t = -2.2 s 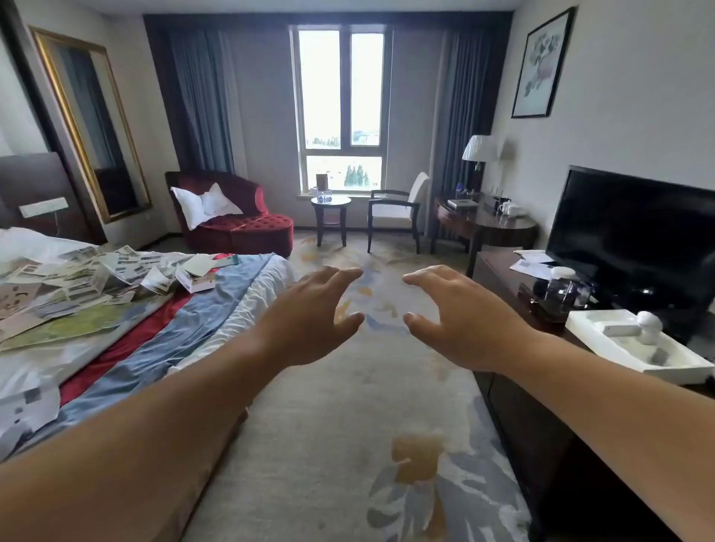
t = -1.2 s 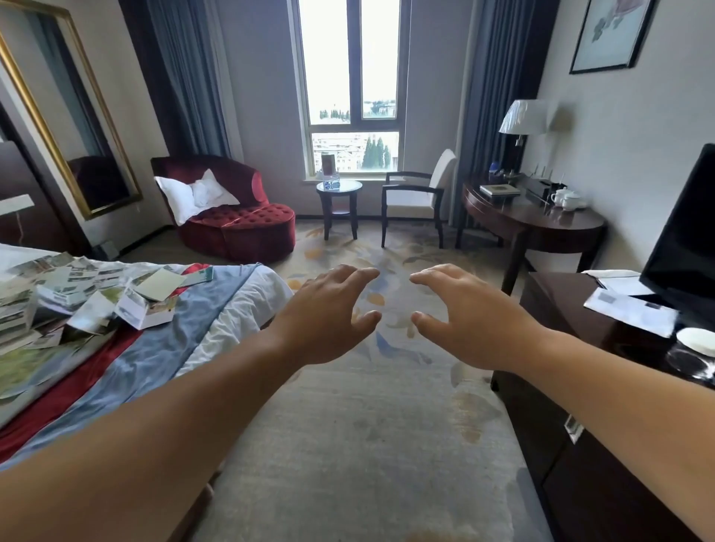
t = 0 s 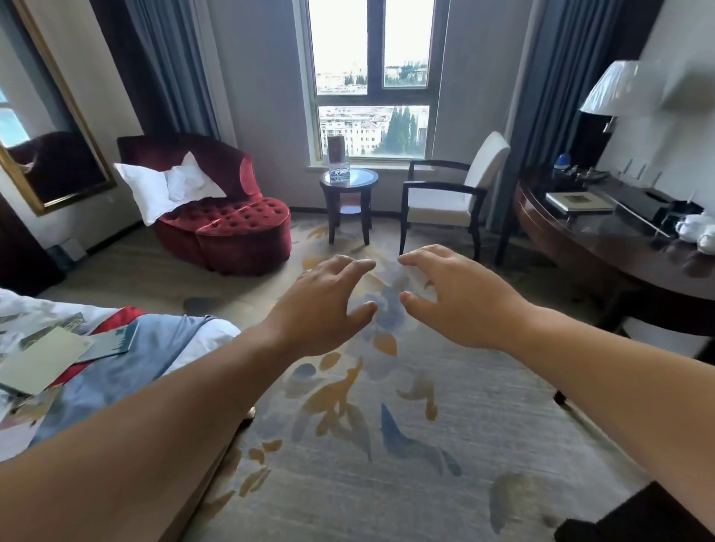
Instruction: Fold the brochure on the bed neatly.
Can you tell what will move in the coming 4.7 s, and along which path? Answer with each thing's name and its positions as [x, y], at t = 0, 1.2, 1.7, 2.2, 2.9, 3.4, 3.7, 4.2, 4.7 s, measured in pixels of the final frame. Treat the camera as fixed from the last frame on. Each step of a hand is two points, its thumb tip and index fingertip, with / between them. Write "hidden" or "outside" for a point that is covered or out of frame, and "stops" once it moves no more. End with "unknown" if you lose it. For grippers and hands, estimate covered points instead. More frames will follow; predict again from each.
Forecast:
left hand: [375, 303]/[373, 258] [308, 164]/[301, 154] [241, 153]/[233, 141] [198, 150]/[187, 139] [118, 152]/[99, 142] [56, 159]/[34, 150] [31, 163]/[6, 156] outside outside
right hand: [396, 292]/[395, 251] [320, 157]/[314, 147] [252, 145]/[248, 136] [207, 143]/[200, 137] [125, 146]/[114, 140] [63, 152]/[49, 150] [37, 154]/[18, 150] [1, 156]/outside outside

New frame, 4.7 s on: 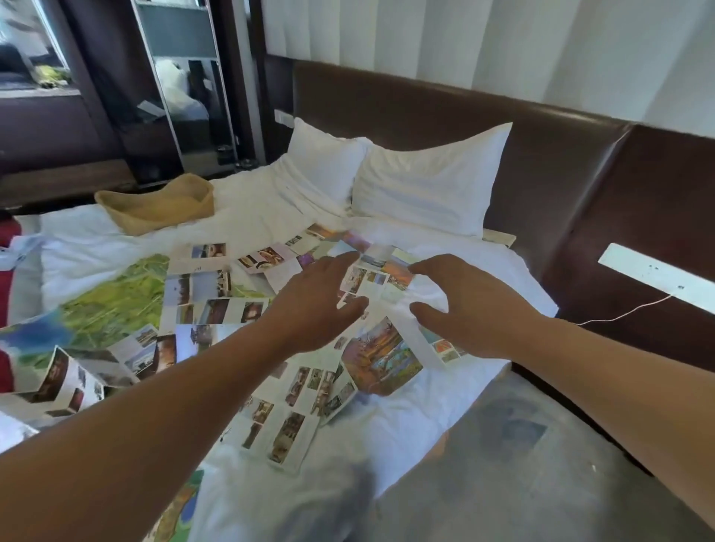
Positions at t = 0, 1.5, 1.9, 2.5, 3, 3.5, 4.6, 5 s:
left hand: [367, 295]/[356, 245] [283, 277]/[257, 259] [272, 299]/[243, 284] [291, 375]/[262, 375] [291, 408]/[267, 409] [287, 433]/[269, 439] [267, 438]/[271, 436] [259, 420]/[263, 422]
right hand: [410, 301]/[407, 260] [318, 258]/[302, 243] [307, 276]/[288, 263] [320, 324]/[297, 313] [316, 351]/[296, 341] [317, 358]/[297, 348] [332, 353]/[314, 342] [340, 358]/[320, 345]

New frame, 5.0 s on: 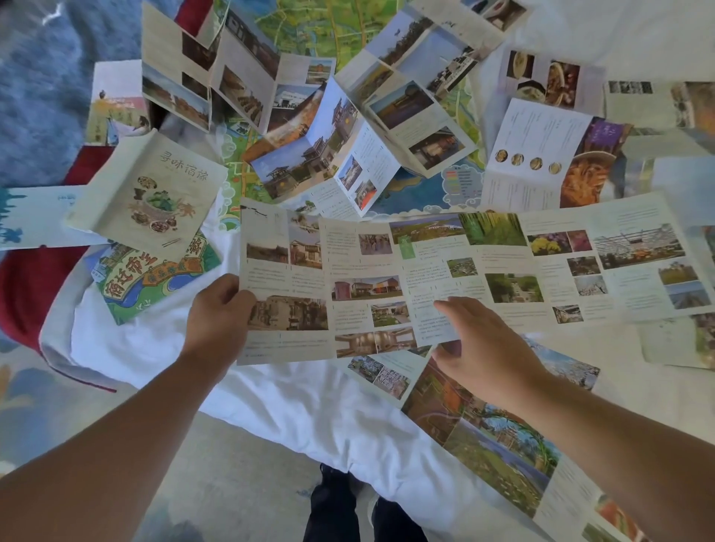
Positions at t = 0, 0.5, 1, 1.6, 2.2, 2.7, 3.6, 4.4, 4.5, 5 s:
fold-out travel brochure with blossom cover: [469, 277] [466, 267] [453, 257] [454, 257] [452, 254] [461, 249] [449, 251] [429, 244] [430, 240] [431, 227]
left hand: [248, 296]/[255, 301] [237, 276]/[249, 273] [220, 254]/[238, 254] [227, 252]/[245, 251] [233, 256]/[251, 255] [262, 256]/[262, 262] [383, 291]/[381, 298] [422, 339]/[377, 271] [409, 333]/[377, 270] [375, 328]/[359, 269]
right hand: [430, 345]/[435, 294] [449, 344]/[451, 304] [453, 345]/[463, 320] [463, 304]/[478, 296] [497, 297]/[488, 288] [499, 286]/[489, 282] [482, 272]/[470, 275] [469, 267]/[453, 271] [468, 269]/[454, 272] [478, 270]/[465, 274]

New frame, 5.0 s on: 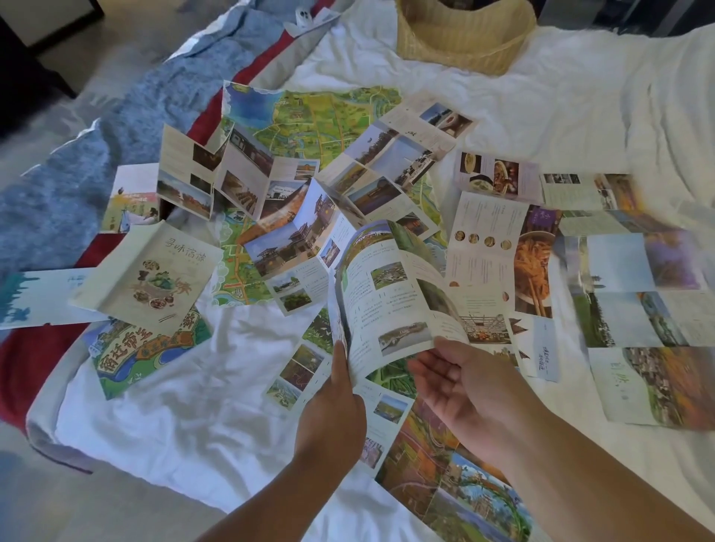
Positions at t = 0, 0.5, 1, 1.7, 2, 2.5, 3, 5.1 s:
fold-out travel brochure with blossom cover: [400, 300] [406, 294] [407, 293] [408, 285] [405, 283] [398, 282] [398, 286] [435, 311]
left hand: [347, 396]/[333, 341] [337, 378]/[320, 333] [325, 360]/[316, 312] [330, 350]/[323, 288] [335, 343]/[326, 284] [361, 338]/[344, 268] [394, 316]/[356, 261] [401, 324]/[403, 272]
right hand: [426, 342]/[415, 345] [432, 336]/[421, 338] [446, 337]/[435, 338] [444, 342]/[438, 344] [445, 335]/[441, 335] [444, 335]/[438, 335] [427, 351]/[432, 353] [483, 350]/[490, 343]

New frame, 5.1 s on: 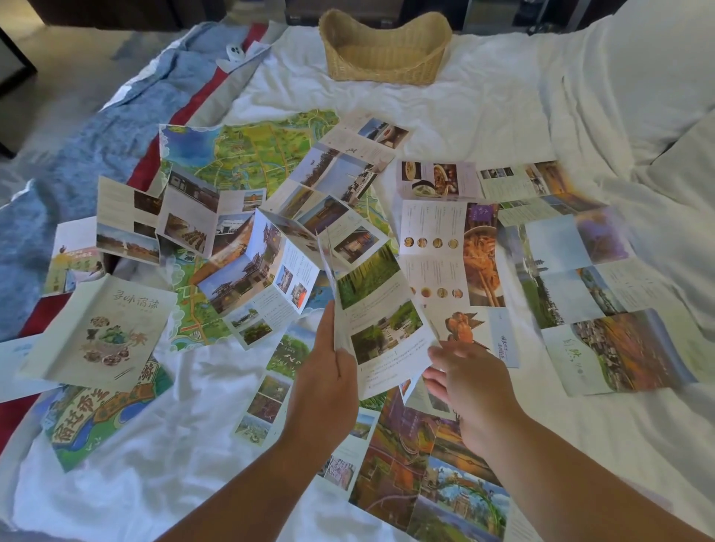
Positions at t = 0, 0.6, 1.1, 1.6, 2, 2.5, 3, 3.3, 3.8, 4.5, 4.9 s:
fold-out travel brochure with blossom cover: [374, 324] [384, 327] [386, 326] [388, 327] [403, 354] [407, 357] [405, 358] [407, 356] [418, 350] [425, 336] [424, 336]
left hand: [342, 343]/[337, 292] [372, 350]/[371, 302] [394, 357]/[392, 306] [381, 344]/[379, 305] [371, 344]/[380, 307] [362, 344]/[368, 316] [363, 344]/[372, 313] [362, 339]/[368, 308] [395, 348]/[397, 301] [407, 366]/[416, 309] [406, 375]/[422, 314]
right hand: [427, 354]/[431, 346] [411, 342]/[405, 343] [393, 352]/[383, 344] [387, 348]/[372, 344] [441, 377]/[435, 376] [454, 411]/[453, 435] [463, 414]/[450, 436] [474, 426]/[465, 425] [471, 398]/[466, 385] [467, 383]/[465, 368] [466, 372]/[463, 360]

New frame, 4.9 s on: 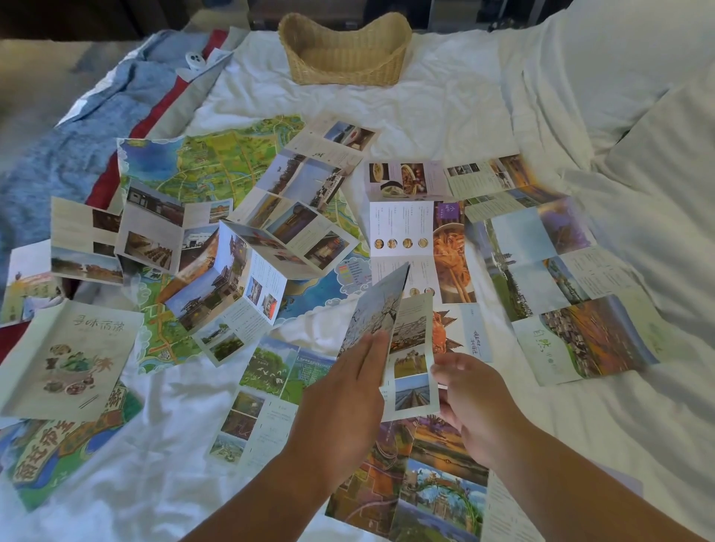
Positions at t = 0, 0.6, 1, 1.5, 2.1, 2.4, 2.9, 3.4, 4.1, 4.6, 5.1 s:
fold-out travel brochure with blossom cover: [388, 341] [392, 346] [385, 341] [389, 326] [433, 256] [443, 220] [436, 249] [266, 327] [37, 430] [110, 435] [138, 447]
left hand: [371, 383]/[382, 320] [403, 399]/[409, 354] [399, 416]/[405, 364] [431, 422]/[416, 343] [484, 363]/[470, 283] [493, 331]/[491, 240] [481, 352]/[474, 266] [264, 400]/[245, 323] outside [52, 455]/[69, 423] [116, 466]/[123, 420]
right hand: [434, 373]/[429, 361] [414, 373]/[404, 353] [401, 348]/[396, 348] [424, 340]/[415, 345] [459, 311]/[442, 313] [476, 288]/[445, 265] [458, 317]/[432, 289] [341, 351]/[292, 318] [99, 442]/[79, 438] [138, 441]/[164, 397] [153, 458]/[172, 405]

